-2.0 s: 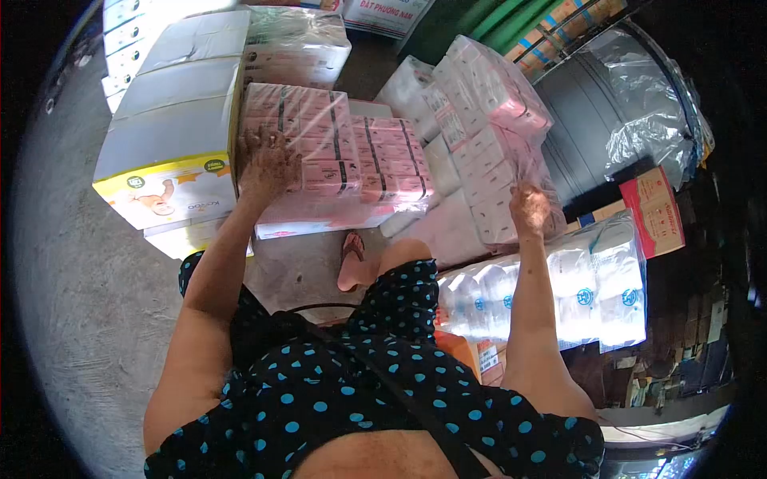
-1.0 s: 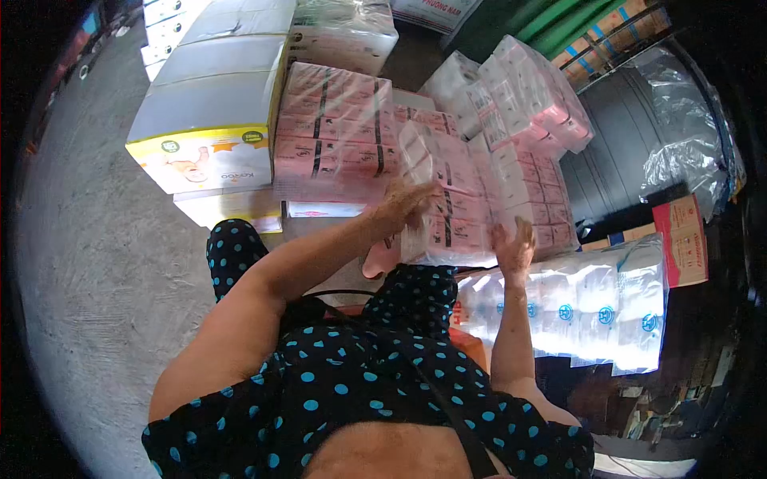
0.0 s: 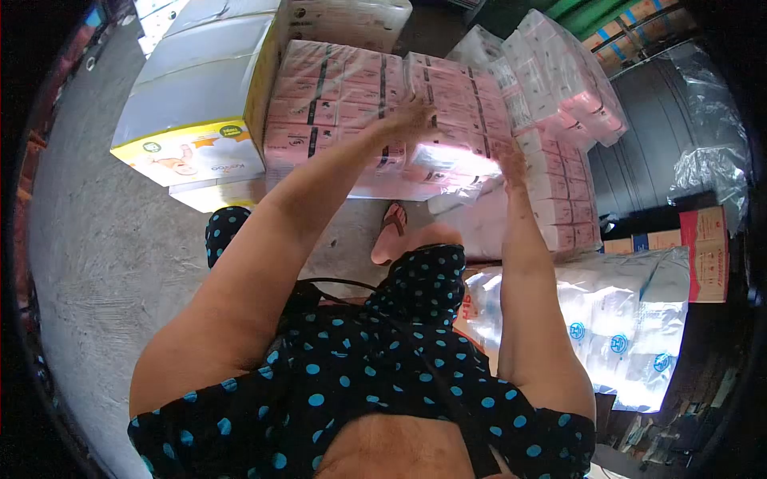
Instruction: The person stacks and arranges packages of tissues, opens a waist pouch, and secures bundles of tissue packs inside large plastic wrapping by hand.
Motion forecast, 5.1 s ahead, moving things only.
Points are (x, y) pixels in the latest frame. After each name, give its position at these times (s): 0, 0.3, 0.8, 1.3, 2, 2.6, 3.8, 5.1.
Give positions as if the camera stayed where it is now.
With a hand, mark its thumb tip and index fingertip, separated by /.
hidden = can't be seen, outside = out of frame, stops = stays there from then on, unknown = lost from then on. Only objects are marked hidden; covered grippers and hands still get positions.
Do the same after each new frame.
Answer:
pink plastic-wrapped tissue bundle: (566, 72) (566, 72) (566, 72) (566, 70) (568, 105) (539, 117) (356, 81) (340, 89)
pink plastic-wrapped tissue bundle: (533, 110) (533, 110) (533, 110) (533, 110) (533, 110) (533, 110) (533, 110) (556, 90)
left hand: (442, 138)/(434, 110) (432, 155)/(431, 119) (436, 147)/(426, 117) (428, 142)/(421, 126) (490, 92)/(479, 92) (497, 144)/(498, 105) (306, 147)/(316, 105) (371, 179)/(382, 167)
right hand: (498, 147)/(497, 141) (493, 147)/(499, 136) (504, 139)/(512, 134) (589, 97)/(570, 102) (556, 143)/(545, 137) (473, 188)/(469, 196) (426, 132)/(431, 118) (553, 107)/(561, 107)

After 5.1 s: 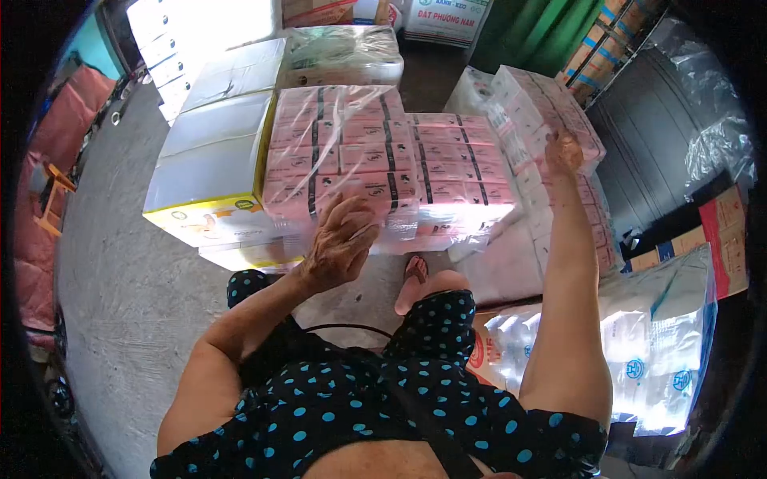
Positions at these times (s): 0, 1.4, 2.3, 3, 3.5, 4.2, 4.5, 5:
pink plastic-wrapped tissue bundle: (545, 117) (502, 132) (462, 153) (401, 221) stops
left hand: (366, 241)/(374, 229) (488, 136)/(480, 110) (436, 170)/(435, 152) (261, 301)/(261, 286) (234, 388)/(251, 392) (245, 396)/(261, 392) (240, 418)/(258, 393) (206, 444)/(212, 386)
right hand: (545, 137)/(554, 134) (552, 185)/(570, 183) (499, 176)/(518, 164) (409, 261)/(409, 243) (305, 353)/(296, 349) (316, 411)/(286, 403) (312, 414)/(289, 413) (306, 410)/(272, 385)

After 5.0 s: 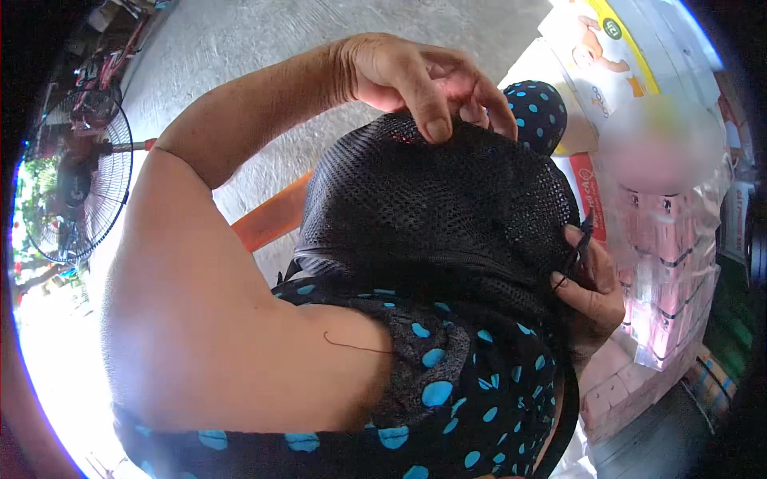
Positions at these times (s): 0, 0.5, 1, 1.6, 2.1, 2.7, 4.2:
left hand: (428, 156)/(508, 132) (441, 171)/(460, 171) (572, 99)/(554, 110) (558, 103)/(589, 127) (554, 107)/(582, 132) (514, 92)/(530, 104) (527, 191)/(529, 190)
right hand: (545, 286)/(570, 237) (530, 301)/(543, 291) (605, 300)/(621, 205) (623, 160)/(620, 172) (656, 233)/(611, 240) (590, 272)/(593, 270) (602, 316)/(616, 293)

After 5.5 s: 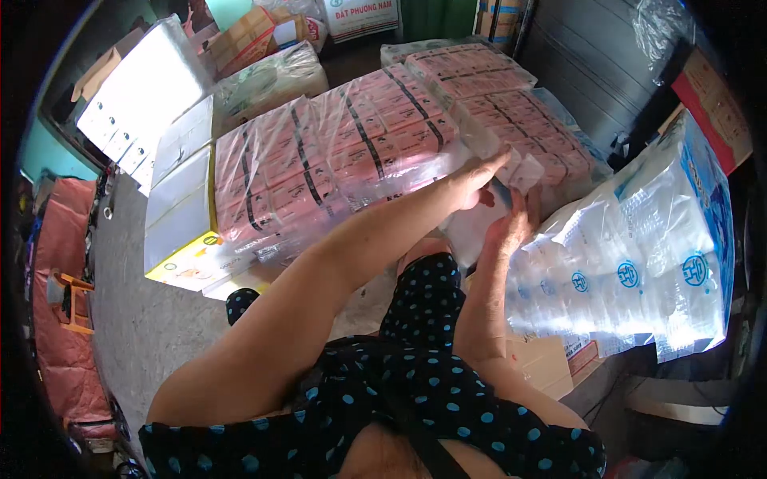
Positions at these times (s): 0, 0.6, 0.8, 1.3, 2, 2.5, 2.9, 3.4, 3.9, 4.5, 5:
pink plastic-wrapped tissue bundle: (530, 144) (534, 148) (535, 148) (534, 146) (535, 148) (537, 147) (539, 147) (487, 85) (268, 133) (260, 164) (254, 169)
left hand: (513, 151)/(506, 165) (529, 170)/(516, 158) (534, 176)/(521, 155) (514, 159)/(507, 148) (501, 127)/(499, 140) (510, 115)/(518, 123) (529, 127)/(521, 122) (464, 48)/(440, 33) (217, 93)/(228, 88) (200, 151)/(209, 144) (201, 156)/(209, 153)
right hand: (514, 192)/(535, 185) (513, 184)/(523, 172) (518, 187)/(532, 179) (516, 190)/(528, 183) (513, 195)/(520, 188) (513, 201)/(516, 197) (510, 201)/(508, 198) (499, 178)/(494, 163) (366, 146)/(354, 137) (338, 168)/(334, 153) (334, 173)/(329, 167)

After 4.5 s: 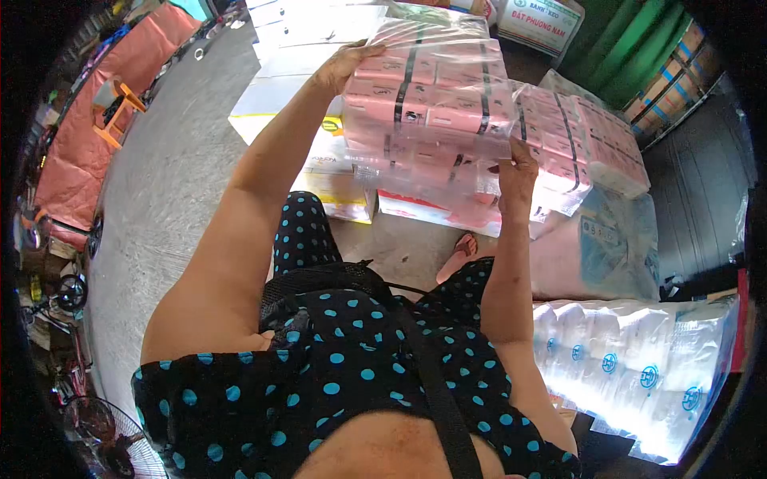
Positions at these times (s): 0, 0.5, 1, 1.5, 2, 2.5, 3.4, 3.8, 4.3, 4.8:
pink plastic-wrapped tissue bundle: (431, 93) (423, 94) (428, 83) (433, 87) (423, 80) stops
pink plastic-wrapped tissue bundle: (611, 150) (611, 150) (611, 150) (611, 145) (607, 146) (607, 138) (667, 132) (645, 111) (590, 98) (547, 111)
left hand: (379, 42)/(384, 43) (378, 46)/(381, 49) (404, 37)/(384, 16) (465, 81)/(467, 56) (465, 79)/(467, 55) (470, 80)/(468, 53) (636, 197)/(622, 95) (652, 110)/(599, 26) (580, 72)/(569, 63) (530, 130)/(518, 109)
right hand: (495, 147)/(498, 132) (488, 148)/(487, 140) (502, 156)/(503, 129) (609, 165)/(613, 157) (588, 155)/(601, 149) (636, 151)/(640, 156) unknown

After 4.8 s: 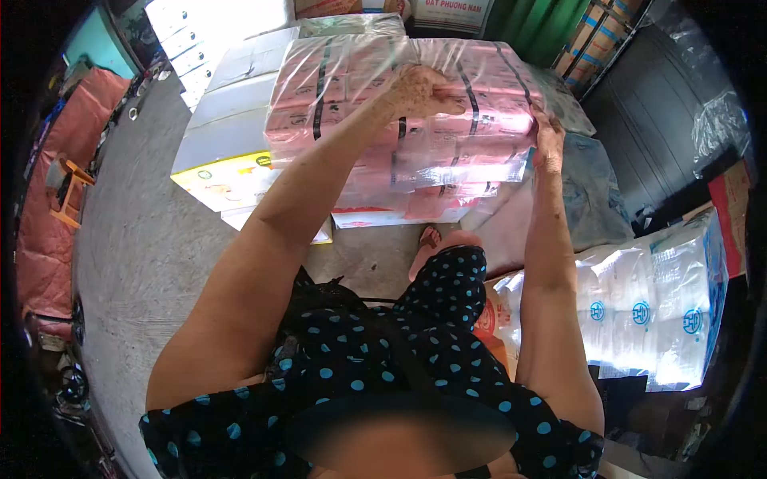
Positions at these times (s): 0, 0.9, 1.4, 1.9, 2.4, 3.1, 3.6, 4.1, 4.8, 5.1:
pink plastic-wrapped tissue bundle: (336, 90) (336, 90) (336, 90) (343, 103) (345, 95) stops
left hand: (456, 114)/(441, 97) (456, 89)/(437, 84) (422, 116)/(424, 92) (407, 171)/(416, 143) (321, 284)/(330, 261) (348, 191)/(374, 166) (325, 217)/(328, 209) (293, 162)/(302, 164) (306, 164)/(309, 172) (289, 156)/(277, 154)
right hand: (535, 109)/(533, 104) (536, 116)/(530, 112) (502, 120)/(530, 101) (448, 214)/(462, 179) (456, 230)/(466, 214) (430, 256)/(428, 240) (424, 256)/(423, 242) stops

